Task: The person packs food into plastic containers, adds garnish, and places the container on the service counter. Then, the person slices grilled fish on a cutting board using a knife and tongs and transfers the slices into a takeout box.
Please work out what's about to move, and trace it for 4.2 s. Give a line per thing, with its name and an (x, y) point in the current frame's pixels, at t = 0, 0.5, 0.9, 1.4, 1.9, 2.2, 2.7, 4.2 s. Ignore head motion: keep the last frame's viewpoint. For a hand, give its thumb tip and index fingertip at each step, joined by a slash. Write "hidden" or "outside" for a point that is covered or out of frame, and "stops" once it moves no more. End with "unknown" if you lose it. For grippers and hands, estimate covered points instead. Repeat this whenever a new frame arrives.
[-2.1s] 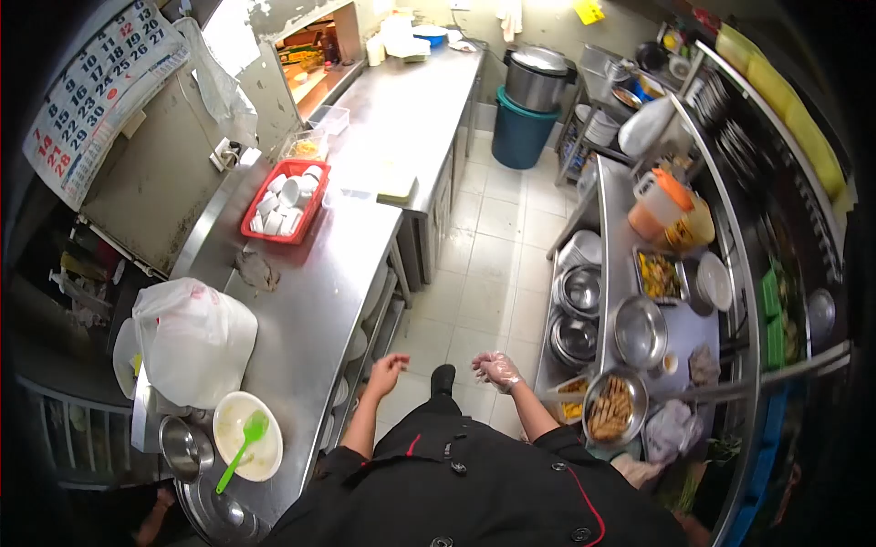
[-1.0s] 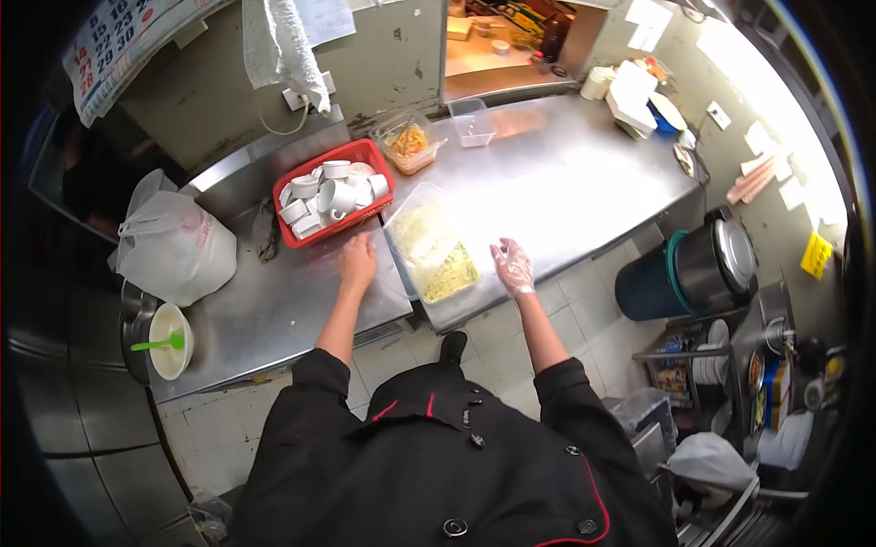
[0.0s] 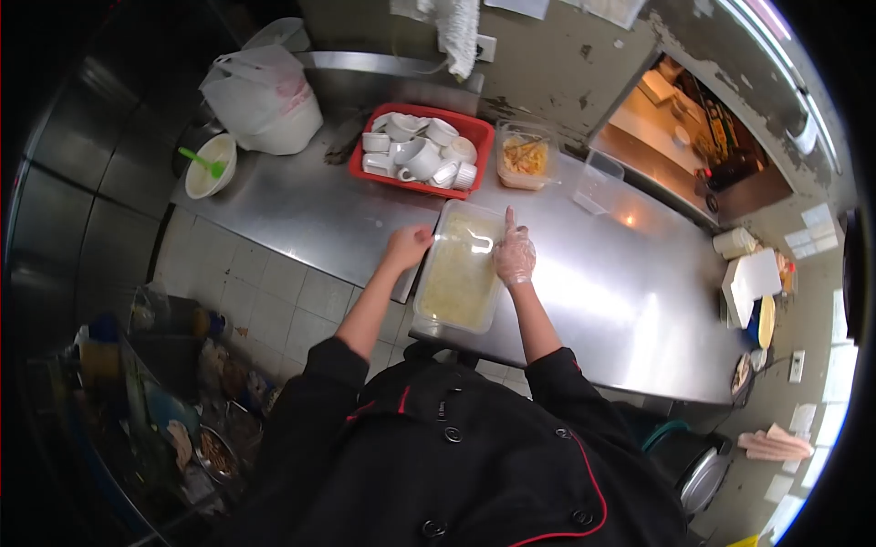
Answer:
large plastic tub of shredded cabbage: (461, 267) (461, 267) (461, 267) (461, 267) (461, 267) (461, 267) (461, 267) (592, 340)
large clear plastic lid: (461, 267) (464, 269) (468, 261) (466, 261) (466, 261) (466, 261) (466, 261) (612, 351)
left hand: (433, 243)/(430, 229) (448, 204)/(446, 201) (440, 291)/(425, 257) (454, 275)/(437, 232) (469, 252)/(452, 209) (476, 242)/(460, 199) (443, 301)/(433, 262) (555, 361)/(568, 355)
right hand: (503, 239)/(514, 208) (502, 231)/(500, 208) (475, 294)/(515, 272) (480, 262)/(513, 236) (482, 240)/(509, 214) (474, 235)/(481, 207) (470, 294)/(509, 273) (601, 414)/(614, 375)

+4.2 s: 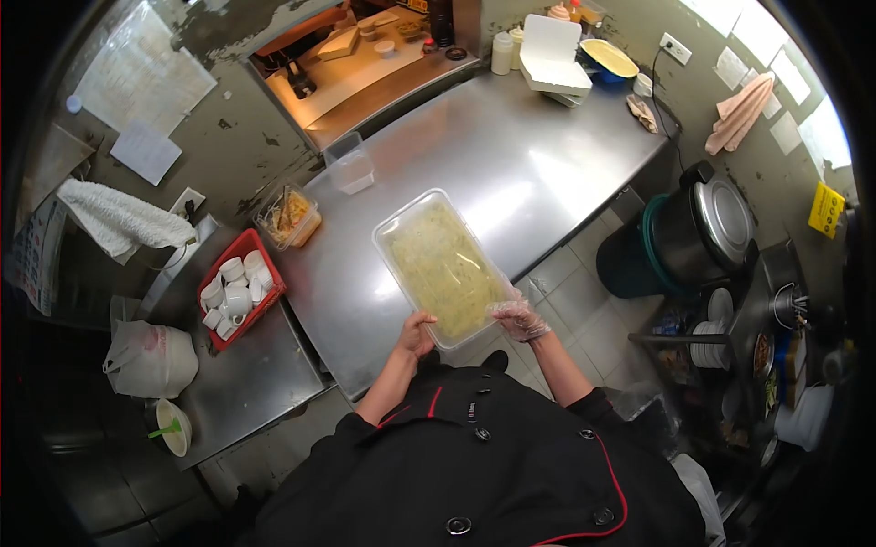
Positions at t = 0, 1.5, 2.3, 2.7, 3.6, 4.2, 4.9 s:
large plastic tub of shredded cabbage: (442, 269) (556, 174) (535, 158) (540, 152) (531, 154) stops
large clear plastic lid: (442, 267) (571, 168) (546, 150) (549, 146) (547, 143) (546, 144) (567, 142)
left hand: (431, 317)/(445, 298) (564, 193)/(565, 188) (535, 171)/(521, 171) (539, 173)/(526, 175) (554, 199)/(551, 194) (540, 205)/(549, 199) (552, 198)/(548, 197)
right hand: (498, 315)/(485, 270) (614, 292)/(606, 290) (643, 266)/(639, 262) (572, 198)/(564, 175) (559, 197)/(556, 195) (548, 209)/(550, 207) (579, 151)/(579, 152)

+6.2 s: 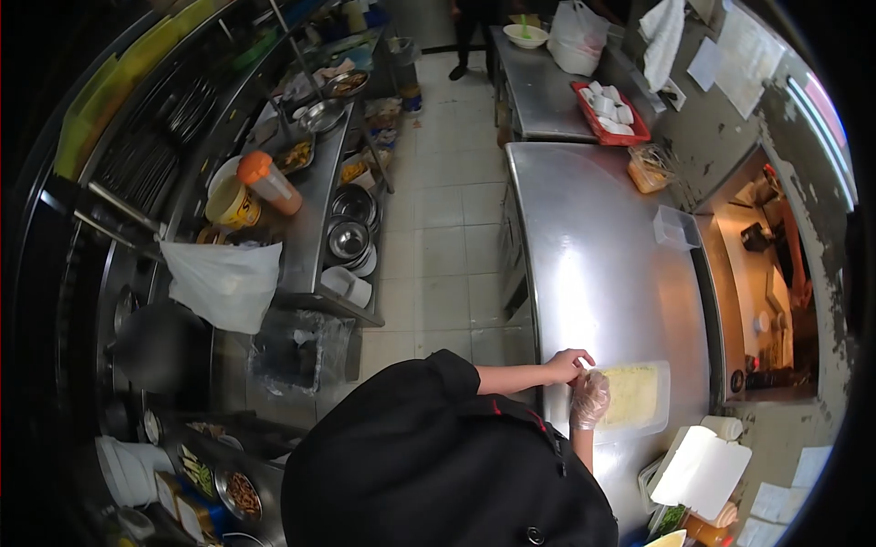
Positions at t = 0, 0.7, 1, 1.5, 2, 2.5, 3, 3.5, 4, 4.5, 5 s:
large clear plastic lid: (632, 397) (616, 399) (625, 398) (635, 389) (649, 381) stops
small clear plastic container: (675, 228) (675, 228) (675, 228) (675, 228) (675, 228) (675, 228) (673, 235) (383, 184) (358, 194) (345, 188) (343, 189)
rectangular steel food pan: (293, 155) (293, 155) (293, 155) (293, 155) (293, 155) (293, 155) (293, 155) (293, 155) (307, 159) (340, 144) (351, 140)
left hand: (580, 370)/(591, 364) (592, 370)/(589, 366) (603, 364)/(604, 362) (599, 367)/(602, 356) (503, 277)/(507, 279) (557, 264)/(560, 269) (530, 231)/(537, 239) (377, 185)/(375, 205) (341, 190)/(335, 209) (326, 185)/(328, 201) (324, 188)/(325, 202)
right hand: (582, 374)/(587, 379) (603, 426)/(611, 428) (618, 424)/(635, 432) (640, 414)/(670, 411) (621, 300)/(642, 299) (625, 343)/(645, 342) (653, 234)/(666, 230) (401, 186)/(394, 185) (328, 155)/(336, 152) (370, 130)/(378, 130) (376, 125)/(385, 124)

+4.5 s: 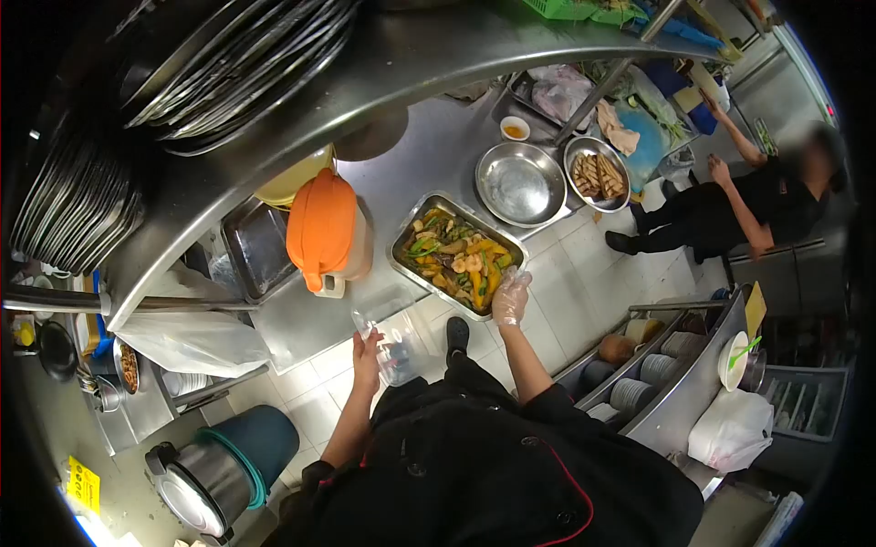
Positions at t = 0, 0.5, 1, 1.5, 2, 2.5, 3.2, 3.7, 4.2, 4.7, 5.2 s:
small clear plastic container: (393, 342) (392, 336) (400, 314) (431, 246) (508, 329) (475, 501) (480, 544) stops
rectangular steel food pan: (457, 254) (475, 264) (488, 260) (513, 244) (539, 409) outside outside outside outside outside outside
left hand: (372, 331)/(369, 325) (367, 329)/(362, 327) (379, 305)/(367, 306) (418, 239)/(418, 246) (486, 318)/(490, 300) (497, 496)/(508, 476) (502, 524)/(512, 521) (519, 512)/(522, 511) (521, 509)/(523, 507) (499, 515)/(506, 515) (501, 517)/(507, 517)
right hand: (510, 272)/(520, 274) (526, 271)/(537, 273) (545, 271)/(552, 270) (575, 243)/(584, 243) (559, 449)/(564, 454) outside outside outside outside stops

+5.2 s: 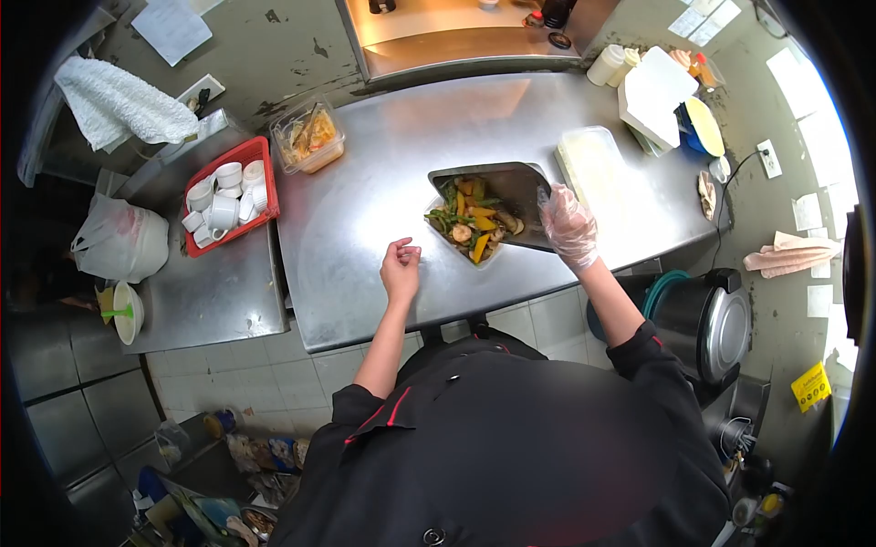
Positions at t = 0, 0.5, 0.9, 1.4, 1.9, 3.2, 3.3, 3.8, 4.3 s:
rectangular steel food pan: (497, 205) (490, 206) (486, 208) (484, 206) (487, 202) (541, 229) (544, 236) (340, 259) (179, 312)
left hand: (417, 251)/(409, 242) (410, 249)/(405, 242) (404, 258)/(399, 251) (408, 261)/(402, 252) (412, 260)/(407, 251) (356, 291)/(350, 285) (350, 300)/(343, 294) (299, 365)/(295, 362) (226, 426)/(223, 423)
right hand: (548, 202)/(552, 185) (539, 218)/(539, 205) (539, 219)/(536, 211) (544, 222)/(540, 219) (550, 231)/(546, 232) (595, 263)/(609, 250) (585, 273)/(594, 261) (404, 270)/(397, 269) (194, 296)/(213, 278)

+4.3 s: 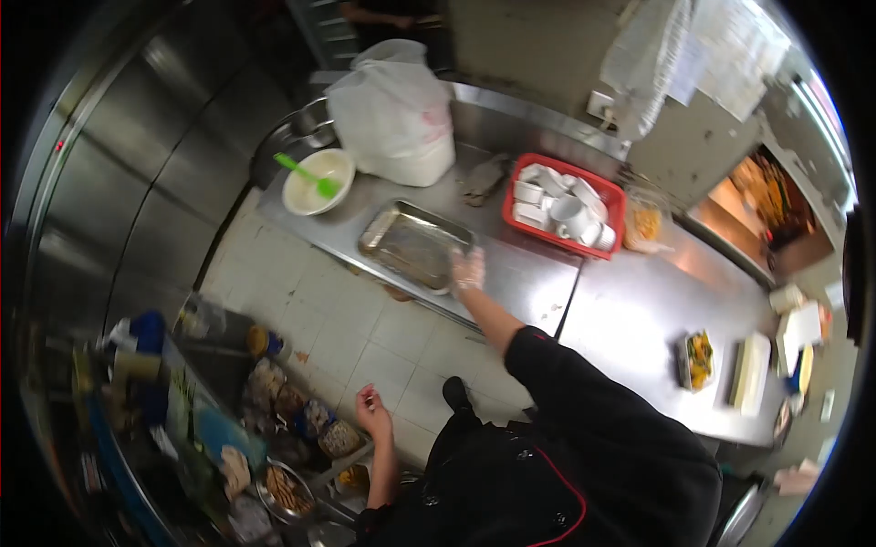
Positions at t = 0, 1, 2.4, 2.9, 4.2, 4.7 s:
rectangular steel food pan: (418, 246) (411, 224) stops
clear tub of orange garnish: hidden hidden (825, 333) (826, 339) (742, 360) (735, 356)
small clear garnish lid: hidden hidden (825, 331) (827, 338) (756, 357) (764, 361)
left hand: (374, 392)/(371, 386) (626, 346)/(626, 343) (752, 394)/(752, 391) (798, 376)/(795, 353) (736, 364)/(738, 352) (735, 361)/(739, 349)
right hand: (455, 249)/(477, 249) (753, 377)/(751, 374) (827, 333)/(829, 333) (828, 363)/(831, 351) (750, 380)/(757, 360) (764, 368)/(767, 364)

